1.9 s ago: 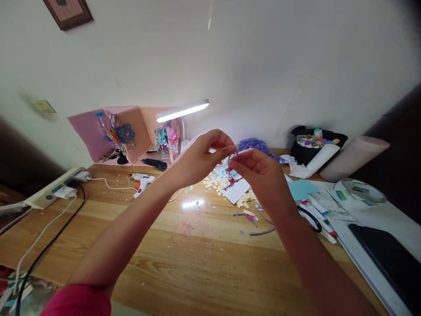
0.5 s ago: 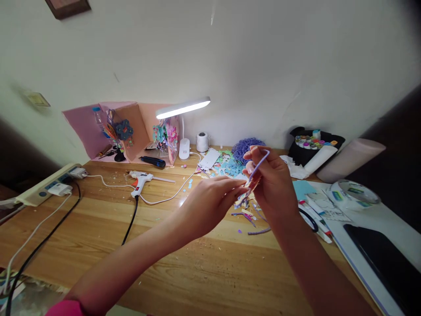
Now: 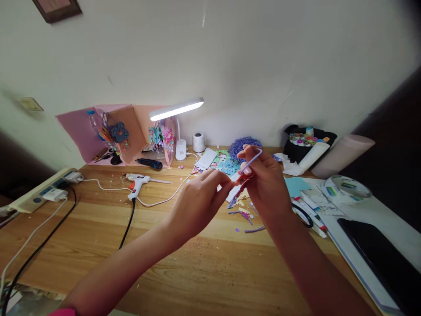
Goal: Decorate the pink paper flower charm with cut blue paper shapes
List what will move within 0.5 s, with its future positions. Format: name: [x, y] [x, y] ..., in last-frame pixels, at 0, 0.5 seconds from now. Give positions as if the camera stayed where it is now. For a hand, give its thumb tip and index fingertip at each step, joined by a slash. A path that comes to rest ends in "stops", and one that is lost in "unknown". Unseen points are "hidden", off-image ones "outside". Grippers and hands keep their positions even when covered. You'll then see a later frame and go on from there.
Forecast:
left hand: [231, 184]/[228, 190] [204, 172]/[202, 184]

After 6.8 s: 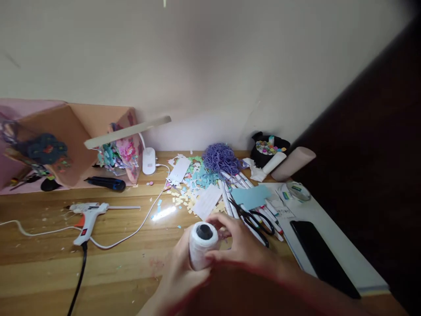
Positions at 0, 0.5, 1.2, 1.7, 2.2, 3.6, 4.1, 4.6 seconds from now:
white thread spool: [203, 245] [167, 247] [172, 245] [169, 248] stops
bundle of purple yarn: [220, 159] [220, 159] [225, 115] [222, 171] [242, 193] hidden [273, 188] [231, 189]
short purple cord piece: [230, 246] [226, 243] [211, 230] stops
left hand: [213, 260]/[206, 227] [176, 243]/[166, 234] [181, 254]/[167, 220] [200, 180]/[211, 173] [253, 185]/[248, 169] [205, 167]/[210, 161] [272, 192]/[256, 154] [217, 152]/[234, 162]
right hand: [210, 257]/[206, 224] [232, 224]/[233, 231] [237, 124]/[232, 106] [230, 164]/[234, 151] [251, 179]/[255, 171] unknown

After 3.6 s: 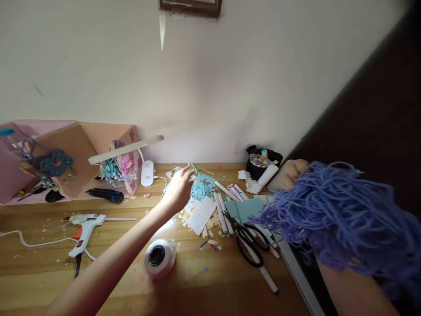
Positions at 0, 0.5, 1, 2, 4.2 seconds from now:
bundle of purple yarn: hidden [256, 202] [215, 202] [191, 194] hidden
left hand: [196, 180]/[202, 174] [248, 204]/[237, 169] [199, 168]/[217, 176] [194, 181]/[193, 176] unknown

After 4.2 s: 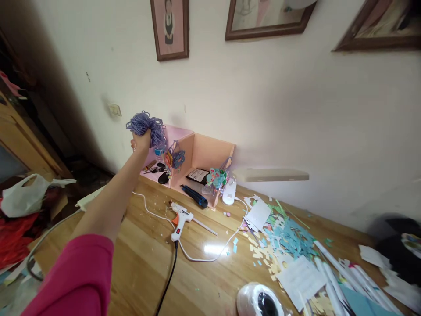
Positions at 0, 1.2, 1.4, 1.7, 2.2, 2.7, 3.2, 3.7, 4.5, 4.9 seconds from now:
white thread spool: [259, 303] [259, 303] [259, 303] [259, 302] outside [282, 314] outside outside [297, 305] [286, 301]
clear plastic wrapper: hidden hidden hidden hidden hidden hidden hidden hidden [278, 284] [295, 294]

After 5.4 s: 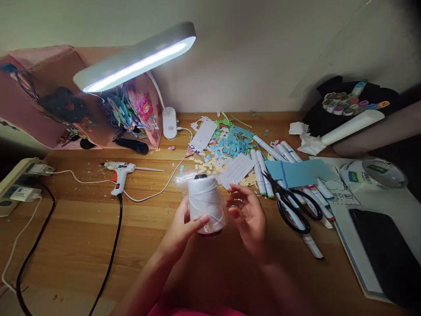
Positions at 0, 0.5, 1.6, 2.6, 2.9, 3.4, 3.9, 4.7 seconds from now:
white thread spool: [206, 205] [212, 214] [212, 209] [207, 225] [209, 231] [199, 210] [210, 210] [215, 216]
clear plastic wrapper: [210, 213] [222, 206] [216, 211] [203, 234] [205, 240] [186, 219] [199, 217] [221, 210]
left hand: [209, 212]/[206, 194] [215, 222]/[217, 205] [212, 218]/[215, 227] [196, 227]/[195, 240] [196, 235]/[188, 244] [184, 193]/[178, 205] [197, 195]/[186, 208] [214, 235]/[216, 206]
right hand: [229, 209]/[230, 191] [231, 199]/[229, 203] [218, 207]/[219, 212] [220, 215]/[215, 202] [221, 217]/[221, 223] [219, 201]/[214, 192] [219, 211]/[212, 199] [232, 197]/[221, 195]

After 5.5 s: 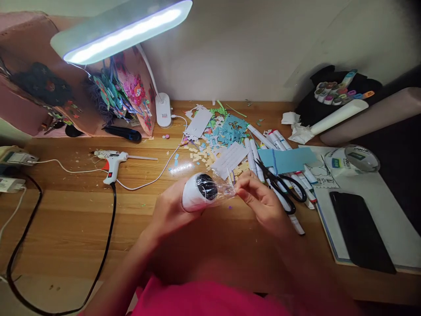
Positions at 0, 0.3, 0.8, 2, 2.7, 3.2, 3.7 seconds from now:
white thread spool: [199, 192] [204, 195] [208, 197] [248, 200] [227, 194] [232, 203] [232, 203]
clear plastic wrapper: [222, 189] [229, 197] [229, 194] [192, 201] [139, 189] [189, 213] [206, 227]
left hand: [202, 206]/[201, 181] [206, 207]/[200, 185] [207, 211]/[206, 194] [179, 200]/[179, 197] [167, 193]/[161, 193] [190, 202]/[196, 188] [211, 236]/[219, 212]
right hand: [235, 189]/[233, 197] [229, 208]/[233, 199] [239, 195]/[228, 187] [291, 230]/[285, 230] [246, 195]/[264, 199] [228, 219]/[236, 185] [213, 221]/[193, 199]

